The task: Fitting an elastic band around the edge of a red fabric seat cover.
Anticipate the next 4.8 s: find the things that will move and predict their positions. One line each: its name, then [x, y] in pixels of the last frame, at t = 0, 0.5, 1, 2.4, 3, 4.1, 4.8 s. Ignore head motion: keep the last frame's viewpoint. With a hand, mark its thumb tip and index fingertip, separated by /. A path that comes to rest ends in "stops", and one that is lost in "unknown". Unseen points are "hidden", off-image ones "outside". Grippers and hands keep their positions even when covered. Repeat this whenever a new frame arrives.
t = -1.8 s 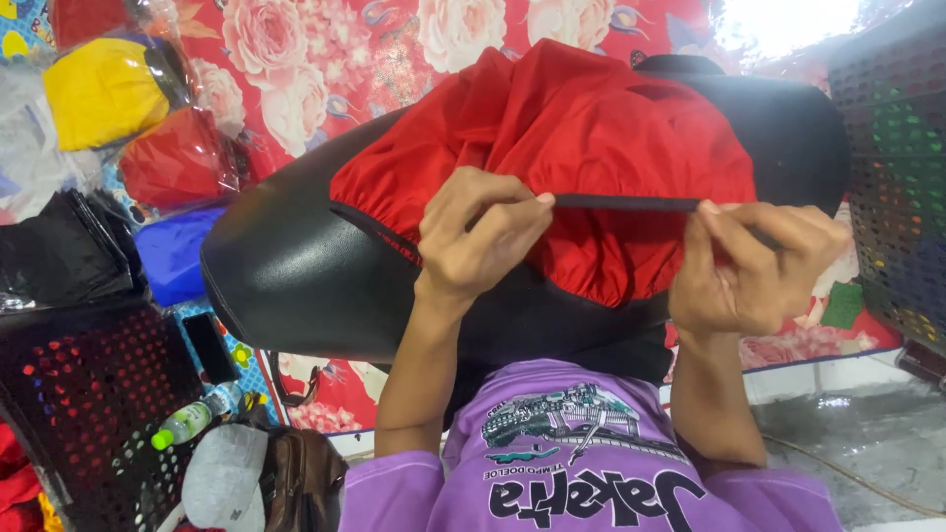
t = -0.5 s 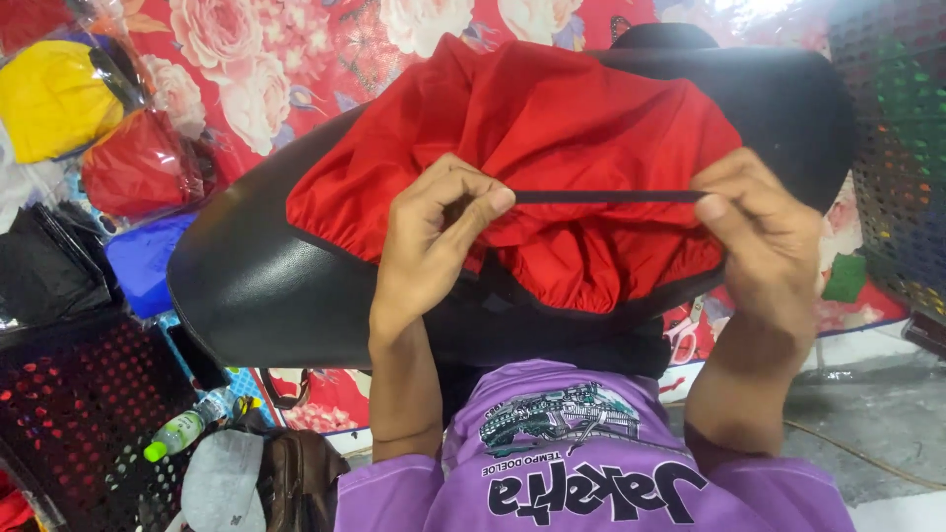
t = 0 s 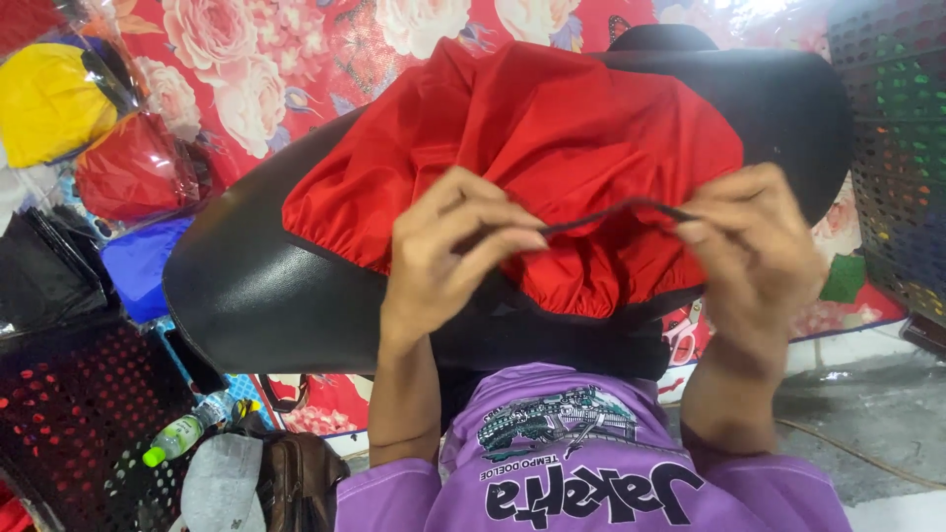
red fabric seat cover with black elastic edge: [525, 163] [530, 159] [518, 155] [518, 165] [515, 156] [495, 165] [511, 147]
left hand: [533, 237]/[530, 220] [496, 219]/[489, 201] [531, 208]/[532, 222] [497, 208]/[497, 231] [496, 185]/[497, 196] [495, 209]/[487, 228] [486, 196]/[480, 210]
right hand: [676, 214]/[682, 213] [730, 197]/[708, 241] [654, 219]/[662, 249] [693, 218]/[688, 239] [669, 196]/[677, 211] [678, 221]/[668, 243] [747, 157]/[733, 184]

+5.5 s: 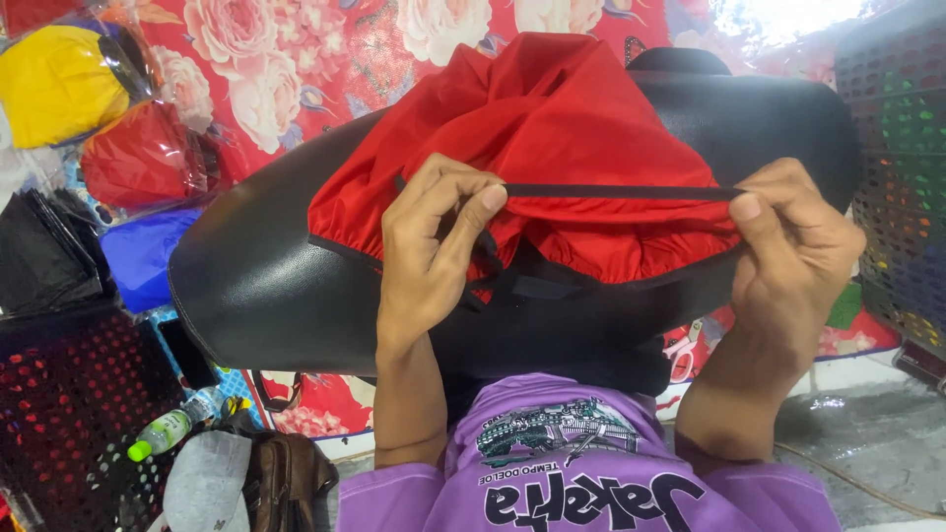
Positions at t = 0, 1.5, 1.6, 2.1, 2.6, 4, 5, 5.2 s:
red fabric seat cover with black elastic edge: [532, 163] [515, 152] [511, 152] [637, 174] [624, 173] [621, 171] [611, 168] [597, 166]
left hand: [497, 190]/[503, 198] [554, 224]/[583, 219] [549, 208]/[558, 218] [506, 223]/[503, 240] [507, 201]/[520, 214] [473, 187]/[481, 205] [572, 220]/[576, 233] [510, 206]/[507, 218]
right hand: [734, 191]/[729, 208] [654, 236]/[652, 250] [652, 230]/[650, 250] [821, 251]/[808, 263] [765, 191]/[745, 232] [799, 200]/[785, 198] [654, 257]/[653, 263] [655, 217]/[659, 249]

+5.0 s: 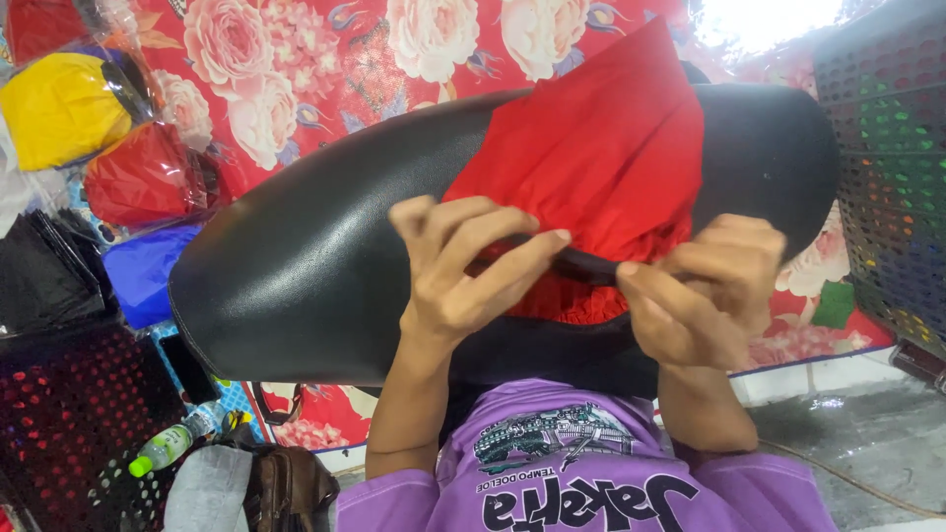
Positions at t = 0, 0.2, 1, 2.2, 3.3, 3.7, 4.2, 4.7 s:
red fabric seat cover with black elastic edge: [588, 174] [576, 172] [557, 176] [561, 182] [566, 192] [629, 259] [674, 355] [640, 381]
left hand: [554, 225]/[557, 237] [494, 212]/[490, 224] [456, 205]/[456, 219] [514, 217]/[503, 209] [485, 210]/[489, 199] [512, 272]/[526, 241] [595, 388]/[603, 390] [431, 411]/[440, 395]
right hand: [634, 259]/[633, 264] [635, 220]/[639, 251] [628, 248]/[639, 227] [626, 234]/[656, 223] [638, 238]/[633, 230] [672, 326]/[642, 323] [659, 417]/[661, 424] [741, 487]/[747, 492]

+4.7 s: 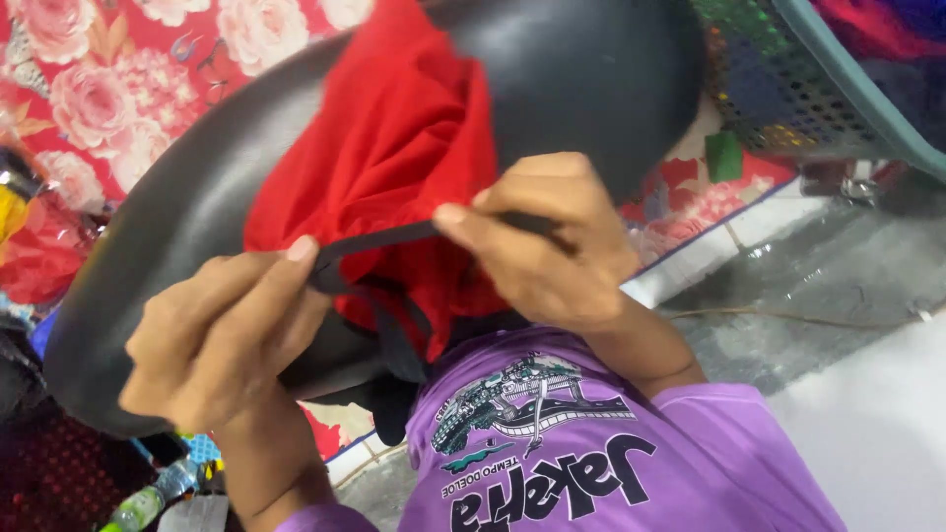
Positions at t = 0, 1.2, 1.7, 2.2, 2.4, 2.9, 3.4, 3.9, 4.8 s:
red fabric seat cover with black elastic edge: [387, 177] [290, 90] [213, 60] [136, 61] [145, 53] [153, 42] outside outside outside
left hand: [227, 290]/[250, 283] [172, 72]/[156, 46] [100, 51]/[125, 66] [83, 150]/[53, 57] [47, 124]/[54, 47] [59, 42]/[17, 6] [126, 38]/outside outside [51, 1]/[23, 12]
right hand: [469, 218]/[452, 205] [340, 2]/outside outside outside outside [237, 30]/outside outside outside outside

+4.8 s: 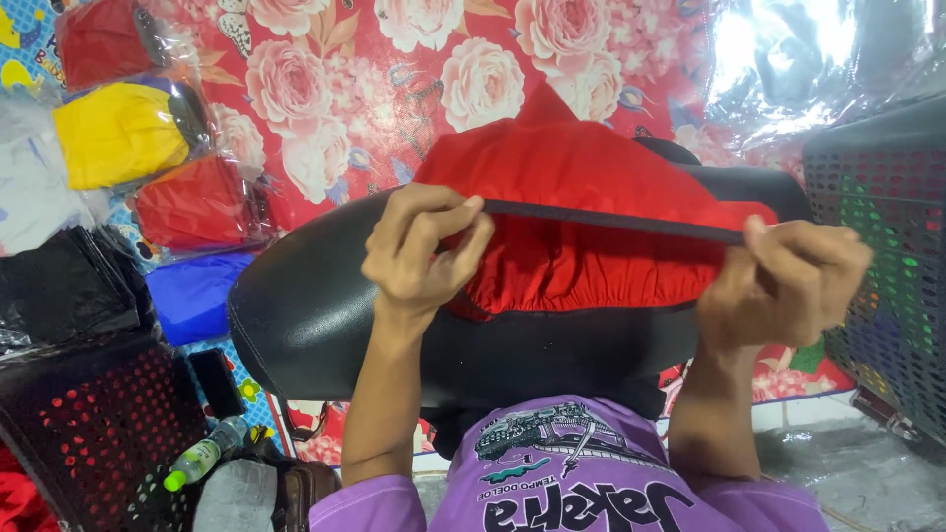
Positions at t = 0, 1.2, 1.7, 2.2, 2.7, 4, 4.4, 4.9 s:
red fabric seat cover with black elastic edge: [569, 210] [541, 214] [550, 202] [532, 206] [547, 213] [531, 204] [530, 190] [530, 176]
left hand: [479, 192]/[469, 208] [513, 197]/[526, 202] [587, 253]/[562, 240] [542, 216]/[553, 232] [531, 224]/[525, 236] [537, 224]/[551, 218] [555, 240]/[564, 213] [534, 217]/[532, 228]
right hand: [764, 214]/[747, 232] [628, 226]/[632, 218] [692, 243]/[673, 269] [652, 222]/[646, 244] [759, 217]/[736, 242] [615, 271]/[630, 252] [697, 253]/[691, 275] [644, 229]/[648, 262]

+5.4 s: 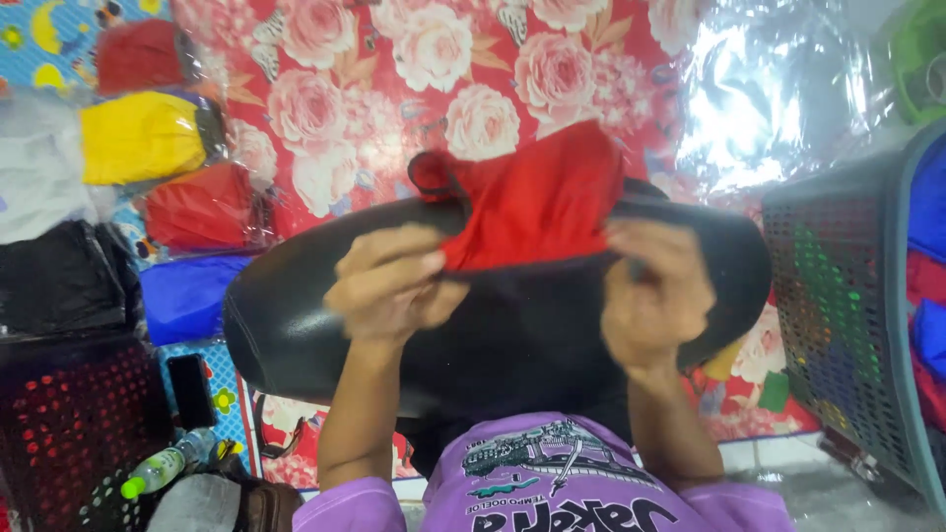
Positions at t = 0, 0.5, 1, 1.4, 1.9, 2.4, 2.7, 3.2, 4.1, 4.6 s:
red fabric seat cover with black elastic edge: [532, 199] [541, 481] [553, 337] [542, 303] [531, 293] [511, 316] [508, 318] [523, 307] [544, 298] [580, 273]
left hand: [445, 287]/[430, 272] [423, 474]/[351, 497] [522, 229]/[511, 248] [495, 211]/[475, 243] [495, 215]/[478, 229] [510, 223]/[517, 229] [520, 247]/[518, 226] [494, 236]/[511, 209] [550, 219]/[557, 223] [536, 227]/[521, 238]
right hand: [629, 245]/[618, 244] outside [721, 238]/[714, 249] [776, 231]/[764, 235] [739, 216]/[727, 223] [619, 248]/[612, 275] [603, 259]/[604, 262] [666, 253]/[658, 263] [680, 249]/[672, 257] [718, 223]/[714, 236]

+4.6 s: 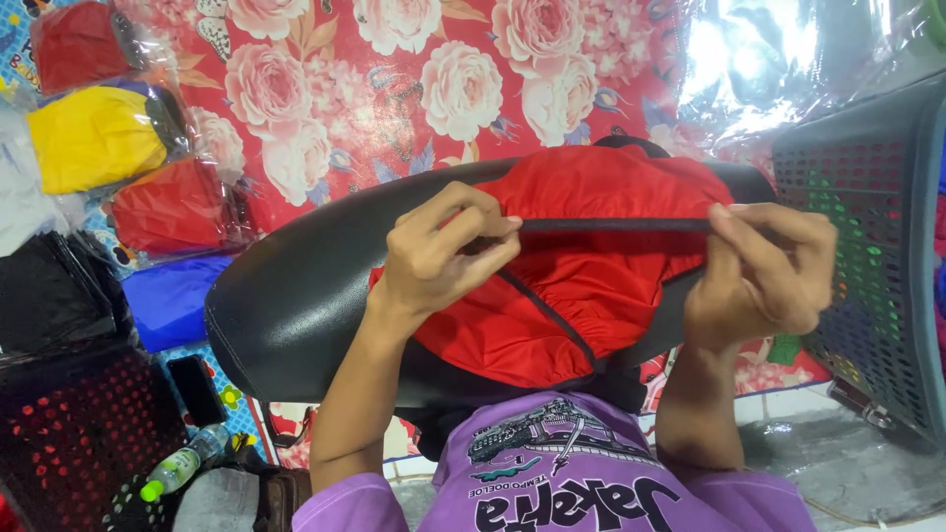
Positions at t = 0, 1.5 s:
red fabric seat cover with black elastic edge: [569, 266] [540, 276]
right hand: [724, 197]/[719, 215] [640, 234]/[643, 246]

